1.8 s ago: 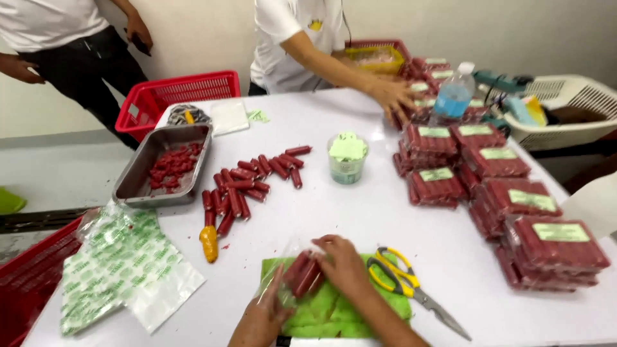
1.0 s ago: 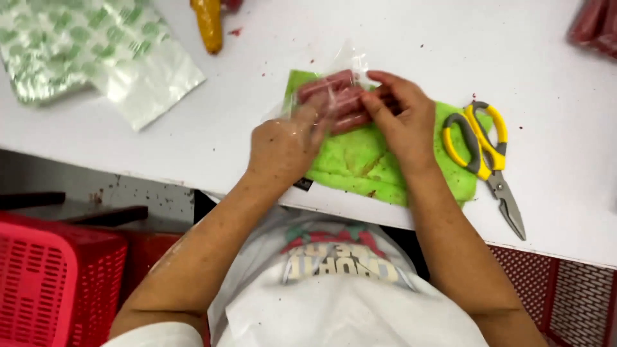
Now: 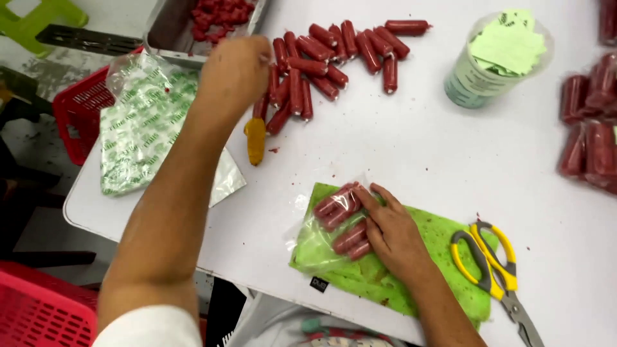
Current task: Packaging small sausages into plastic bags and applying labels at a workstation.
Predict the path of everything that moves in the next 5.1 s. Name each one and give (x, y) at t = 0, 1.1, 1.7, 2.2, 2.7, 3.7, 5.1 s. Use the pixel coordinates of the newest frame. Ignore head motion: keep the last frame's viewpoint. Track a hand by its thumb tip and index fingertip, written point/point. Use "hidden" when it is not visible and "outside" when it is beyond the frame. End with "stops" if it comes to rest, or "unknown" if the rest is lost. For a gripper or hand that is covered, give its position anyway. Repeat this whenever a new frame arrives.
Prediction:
clear plastic bag of sausages: (335, 222) (338, 231) (357, 222) (359, 223) (347, 233) (358, 238) (367, 250)
small red sausage: hidden (323, 245) (354, 212) (364, 214) (352, 221) (371, 230) (380, 237)
left hand: (261, 78)/(269, 82) (308, 255)/(305, 244) (361, 239)/(362, 236) (313, 251)/(311, 249) (311, 264)/(313, 253) (293, 261)/(293, 260) (301, 252)/(300, 239)
right hand: (370, 221)/(357, 189) (375, 224)/(365, 188) (377, 227)/(365, 187) (343, 261)/(326, 230) (361, 269)/(351, 241) (388, 209)/(368, 194) (504, 59)/(505, 54)

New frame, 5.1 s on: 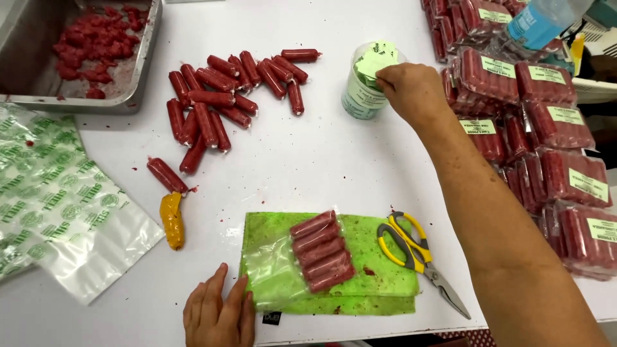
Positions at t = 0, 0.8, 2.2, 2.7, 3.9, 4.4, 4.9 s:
clear plastic bag of sausages: (304, 260) (304, 260) (319, 256) (312, 255) (345, 274) (344, 282) (486, 143)
pale green paper label: (376, 64) (302, 286) (341, 268) (334, 272) hidden hidden (481, 139)
left hand: (247, 291)/(244, 278) (301, 263)/(292, 253) (293, 269)/(305, 241) (255, 297)/(290, 259) (304, 283)/(291, 263) (327, 293)/(332, 262) (322, 282)/(302, 235)
right hand: (382, 79)/(382, 75) (316, 261)/(327, 250) (328, 286)/(313, 249) (318, 295)/(310, 236) (384, 273)/(388, 244) (360, 309)/(370, 243) (496, 146)/(563, 110)

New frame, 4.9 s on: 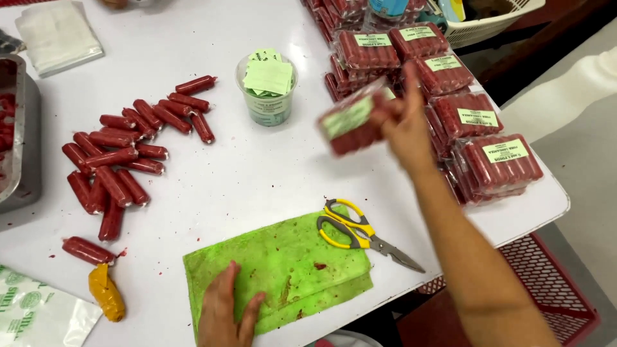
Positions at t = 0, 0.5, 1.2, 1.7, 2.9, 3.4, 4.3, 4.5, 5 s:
clear plastic bag of sausages: (355, 119) (365, 105) (373, 105) (379, 105) stops
pale green paper label: (347, 118) (366, 90) (372, 91) stops
clear plastic bag: hidden hidden (36, 339) (222, 329) (246, 241) (258, 236) (260, 241) (279, 238) (286, 247)
bunch of red sausages: hidden hidden (71, 209) (71, 209) (115, 196) (71, 258) outside (273, 315) (250, 291)
left hand: (262, 296)/(232, 259) (274, 307)/(262, 275) outside outside/(194, 301) (150, 189)/(123, 165) (77, 250)/(60, 226) outside/(274, 299) (275, 339)/(264, 282) (272, 296)/(247, 268)
right hand: (369, 117)/(408, 69) (364, 103)/(363, 75) (242, 338)/(218, 333) (238, 300)/(229, 230) (262, 281)/(260, 278) (271, 287)/(253, 285) (261, 307)/(257, 300) (272, 294)/(258, 285) (281, 292)/(249, 265)

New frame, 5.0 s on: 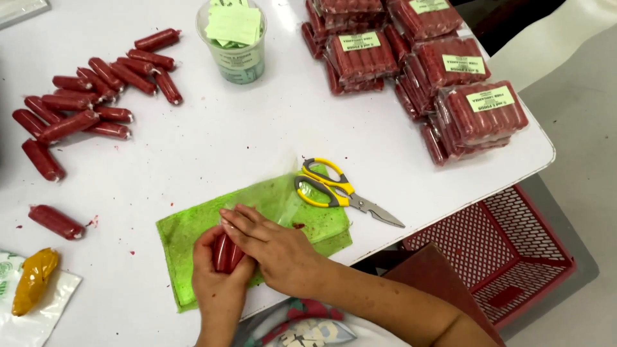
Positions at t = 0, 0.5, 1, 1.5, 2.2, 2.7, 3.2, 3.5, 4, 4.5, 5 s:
clear plastic bag: (265, 207) (264, 213) (257, 220) (233, 220) (208, 226) (209, 223) (206, 232) (207, 231) stops
bunch of red sausages: (228, 251) (228, 256) (244, 237) (246, 216) (212, 224) (206, 223) (209, 224) (211, 224) stops
small red sausage: (57, 222) (57, 222) (57, 222) (57, 222) (57, 222) (57, 222) (67, 207) (141, 273) (127, 275) stops
left hand: (253, 255)/(227, 230) (244, 284)/(230, 228) (238, 287)/(229, 226) (220, 233)/(220, 213) (212, 235)/(204, 212) (209, 246)/(216, 238) (91, 226)/(71, 213) (107, 291)/(103, 250) (190, 240)/(192, 237) (162, 284)/(158, 286) (139, 293)/(129, 280)
right hand: (261, 251)/(225, 225) (246, 271)/(212, 237) (251, 295)/(204, 259) (223, 275)/(197, 259) (233, 226)/(210, 215) (227, 211)/(216, 201) (226, 212)/(215, 184) stops

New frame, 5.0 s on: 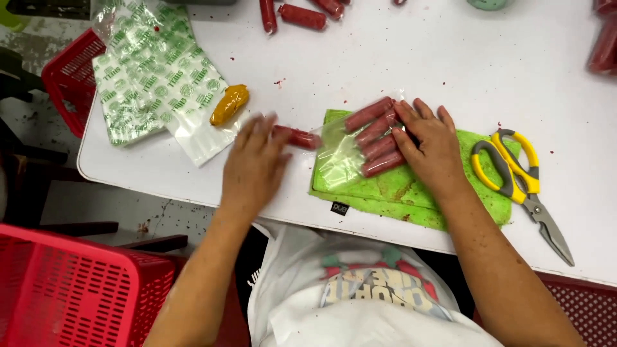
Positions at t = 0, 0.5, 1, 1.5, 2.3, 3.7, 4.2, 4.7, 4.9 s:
clear plastic bag: (364, 143) (358, 142) (358, 143) (368, 138) (389, 131) (391, 148) (375, 149) (372, 150) (376, 155)
bunch of red sausages: (378, 137) (375, 138) (374, 140) (382, 133) (396, 120) (398, 136) (392, 135) (397, 145) (396, 153)
small red sausage: (296, 138) (321, 168) (345, 159) (364, 145) (398, 116) (402, 135) (393, 136) (395, 149) (396, 154)
left hand: (293, 158)/(294, 143) (316, 179)/(314, 162) (340, 165)/(343, 156) (339, 169)/(342, 159) (346, 171)/(339, 170) (371, 162)/(380, 145) (328, 163)/(317, 175) (333, 175)/(300, 122) (303, 171)/(277, 134)
right hand: (394, 131)/(394, 105) (392, 134)/(397, 110) (391, 137)/(395, 112) (439, 89)/(425, 67) (360, 160)/(350, 133) (407, 195)/(400, 193) (400, 140)/(396, 116) (369, 177)/(369, 127) (439, 77)/(438, 43)

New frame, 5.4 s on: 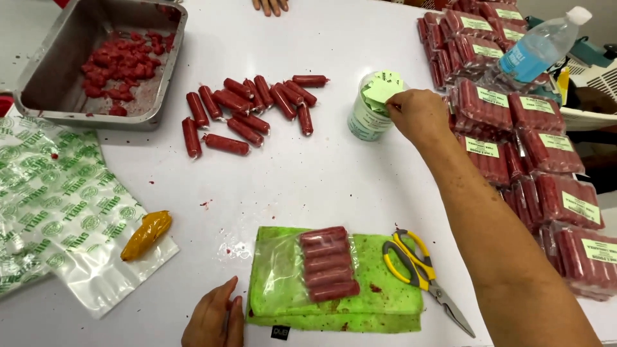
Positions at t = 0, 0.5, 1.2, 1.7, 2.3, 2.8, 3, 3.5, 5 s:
clear plastic bag: (310, 265) (315, 264) (309, 261) (307, 262) (300, 262) (300, 271) (299, 278) (312, 266) (286, 247)
bunch of red sausages: (328, 263) (328, 263) (332, 266) (333, 265) (317, 257) (324, 270) (324, 281) (329, 276) (303, 255)
pale green paper label: (383, 92) (350, 209) (301, 266) (300, 270) (312, 269) (324, 268) (323, 274) hidden hidden
left hand: (237, 300)/(236, 280) (280, 296)/(268, 272) (292, 279)/(291, 277) (294, 276)/(290, 275) (296, 287)/(290, 291) (293, 289)/(295, 280) (281, 330)/(276, 318) outside/(269, 259) (293, 277)/(284, 251)
right hand: (391, 106)/(389, 107) (363, 213)/(368, 211) (335, 318)/(332, 233) (336, 313)/(327, 236) (292, 343)/(286, 274) (327, 272)/(323, 233) (293, 252)/(275, 246) (358, 265)/(358, 265) (345, 281)/(368, 224)

